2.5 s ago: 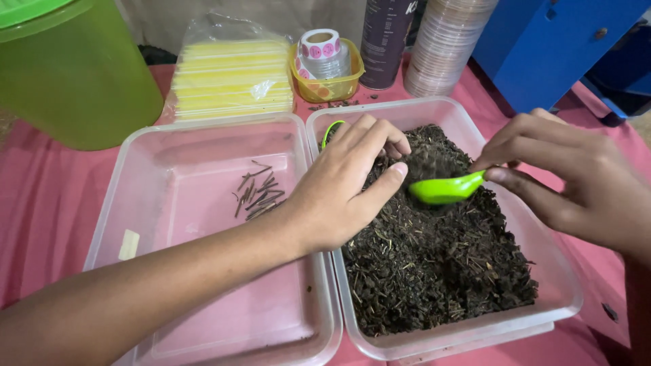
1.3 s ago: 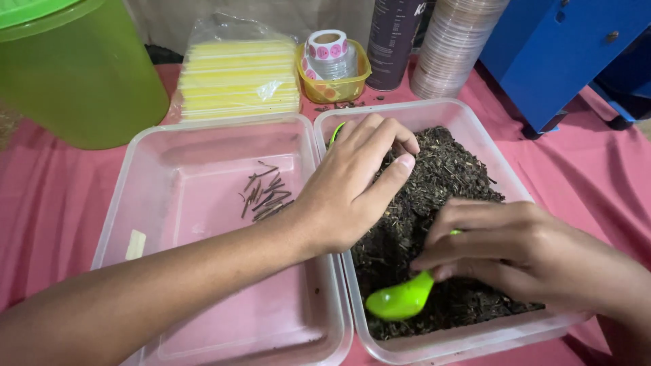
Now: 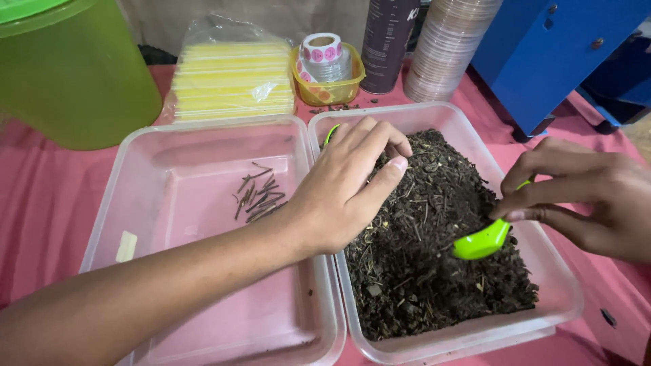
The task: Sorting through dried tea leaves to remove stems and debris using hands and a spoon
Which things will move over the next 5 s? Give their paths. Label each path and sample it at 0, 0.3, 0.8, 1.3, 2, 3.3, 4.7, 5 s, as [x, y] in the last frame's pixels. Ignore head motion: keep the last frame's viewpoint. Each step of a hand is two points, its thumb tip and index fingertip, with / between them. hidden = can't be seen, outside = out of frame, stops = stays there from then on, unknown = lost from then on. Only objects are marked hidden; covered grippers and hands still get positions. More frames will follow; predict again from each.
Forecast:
green plastic spoon: [493, 235] [508, 222] [515, 254] [494, 212] [462, 169] [459, 158] [467, 160] [460, 168]
left hand: [403, 162]/[406, 160] [405, 162]/[408, 161] [407, 163]/[411, 161] [409, 163]/[412, 163] [408, 166]/[411, 162] [409, 198]/[413, 187] [404, 188]/[414, 157] [407, 187]/[413, 156]
right hand: [513, 214]/[489, 214] [531, 199]/[510, 205] [529, 231]/[505, 241] [505, 204]/[485, 188] [475, 150]/[475, 141] [470, 170]/[467, 150] [480, 163]/[459, 145] [500, 167]/[481, 144]

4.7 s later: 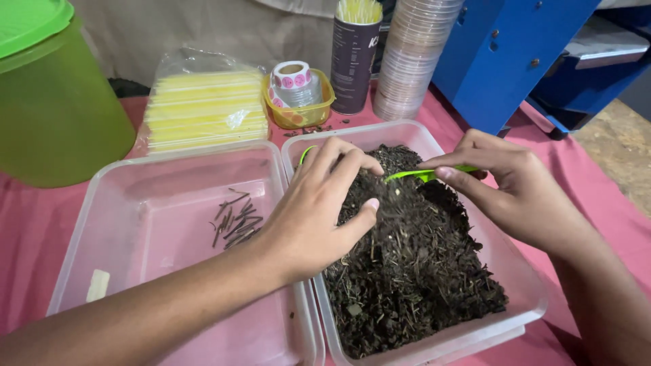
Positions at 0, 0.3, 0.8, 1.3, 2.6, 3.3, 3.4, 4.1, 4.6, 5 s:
green plastic spoon: [429, 174] [424, 182] [413, 167] [410, 188] [401, 160] [404, 164] [405, 164] [431, 157] [418, 179] [418, 179]
left hand: [373, 205]/[379, 175] [375, 204]/[378, 174] [365, 187]/[366, 169] [312, 134]/[340, 145] [319, 163]/[336, 161] [314, 172]/[316, 164] [313, 172]/[316, 167] [329, 159]/[334, 142] [346, 140]/[350, 150] [392, 197]/[391, 186]
right hand: [440, 177]/[421, 161] [458, 179]/[439, 160] [440, 176]/[427, 156] [429, 186]/[417, 182] [442, 166]/[433, 149] [449, 161]/[433, 140] [449, 161]/[432, 139] [464, 156]/[449, 144] [447, 175]/[448, 145] [419, 208]/[417, 198]

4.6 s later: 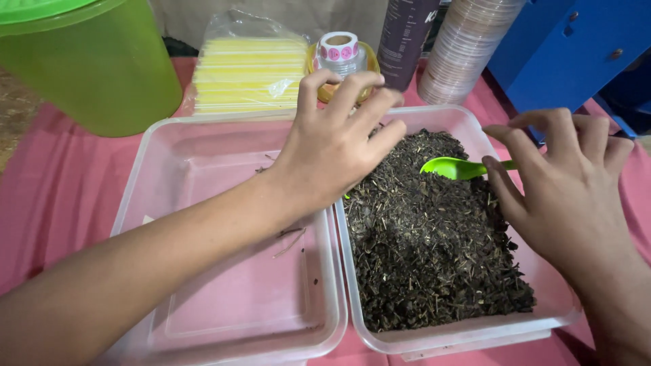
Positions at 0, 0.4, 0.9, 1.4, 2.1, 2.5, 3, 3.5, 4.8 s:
thin brown tea stem: hidden hidden [435, 199] [438, 187] [439, 183] [437, 183] [438, 185] [437, 186] [447, 187]
left hand: [388, 118]/[391, 129] [429, 181]/[430, 169] [430, 196]/[429, 186] [431, 195]/[434, 175] [428, 183]/[420, 177] [429, 186]/[421, 178] [429, 186]/[420, 181] [431, 197]/[423, 178] [437, 202]/[436, 183]
right hand: [489, 166]/[495, 135] [455, 196]/[454, 185] [448, 201]/[444, 203] [450, 196]/[450, 192] [448, 196]/[439, 177] [448, 193]/[442, 180] [446, 195]/[442, 176] [448, 193]/[449, 181] [452, 190]/[456, 186]

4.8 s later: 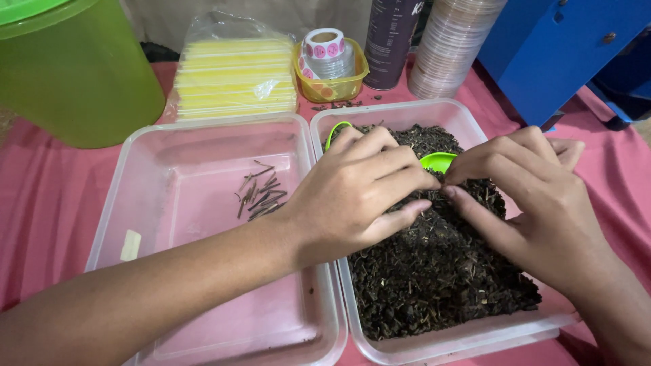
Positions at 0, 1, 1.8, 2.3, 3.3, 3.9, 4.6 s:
thin brown tea stem: [441, 187] hidden [456, 185] hidden hidden [470, 189] [467, 188]
left hand: [432, 204]/[431, 183] [417, 201]/[450, 182] [418, 203]/[446, 184] [413, 204]/[446, 169] [408, 203]/[448, 188] [406, 206]/[445, 184] [411, 203]/[447, 179]
right hand: [448, 190]/[451, 186] [453, 194]/[460, 183] [458, 189]/[465, 185] [456, 188]/[466, 182] [451, 189]/[457, 184] [457, 187]/[461, 181] [459, 187]/[464, 181]

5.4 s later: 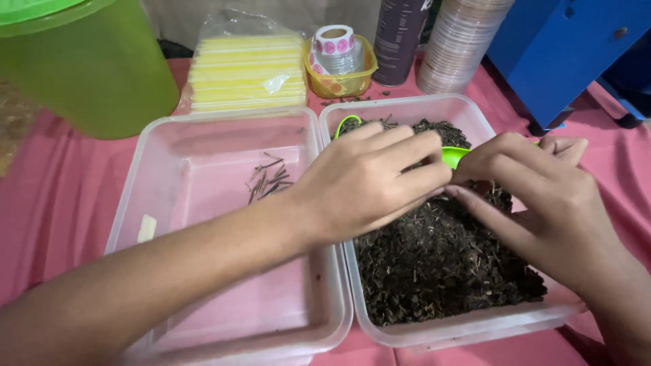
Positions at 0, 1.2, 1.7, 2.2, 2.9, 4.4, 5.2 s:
green plastic spoon: [458, 156] [458, 156] [458, 156] [474, 142] [512, 192] [468, 171] [520, 251]
left hand: [447, 179]/[434, 174] [254, 251]/[242, 236] [306, 163]/[294, 173] [437, 165]/[427, 154] [404, 129]/[407, 144] [403, 135]/[404, 148] [402, 150]/[405, 150]
right hand: [452, 194]/[459, 181] [298, 225]/[281, 230] [424, 117]/[429, 100] [495, 132]/[512, 141] [525, 162]/[531, 167] [502, 146]/[516, 191] [504, 201]/[565, 215]

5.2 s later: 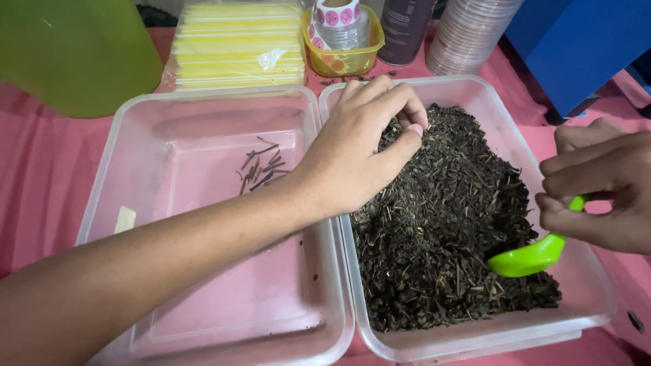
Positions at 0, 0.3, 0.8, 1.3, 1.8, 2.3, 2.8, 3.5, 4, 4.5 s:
green plastic spoon: [544, 250] [511, 251] [476, 217] [500, 180] [522, 208] [508, 161] stops
left hand: [417, 133]/[420, 133] [417, 133]/[421, 133] [414, 131]/[417, 133] [413, 131]/[415, 135] [442, 159]/[435, 147] [456, 194]/[452, 185] [454, 184]/[451, 172] [459, 187]/[457, 160] [459, 182]/[448, 167] [459, 169]/[442, 159]
right hand: [527, 193]/[595, 211] [499, 209]/[544, 224] [472, 188]/[528, 198] [519, 138]/[544, 172] [537, 163]/[586, 185] [511, 132]/[556, 154] [483, 232]/[482, 223] [495, 202]/[499, 193] [486, 181]/[494, 168] [484, 168]/[497, 162]

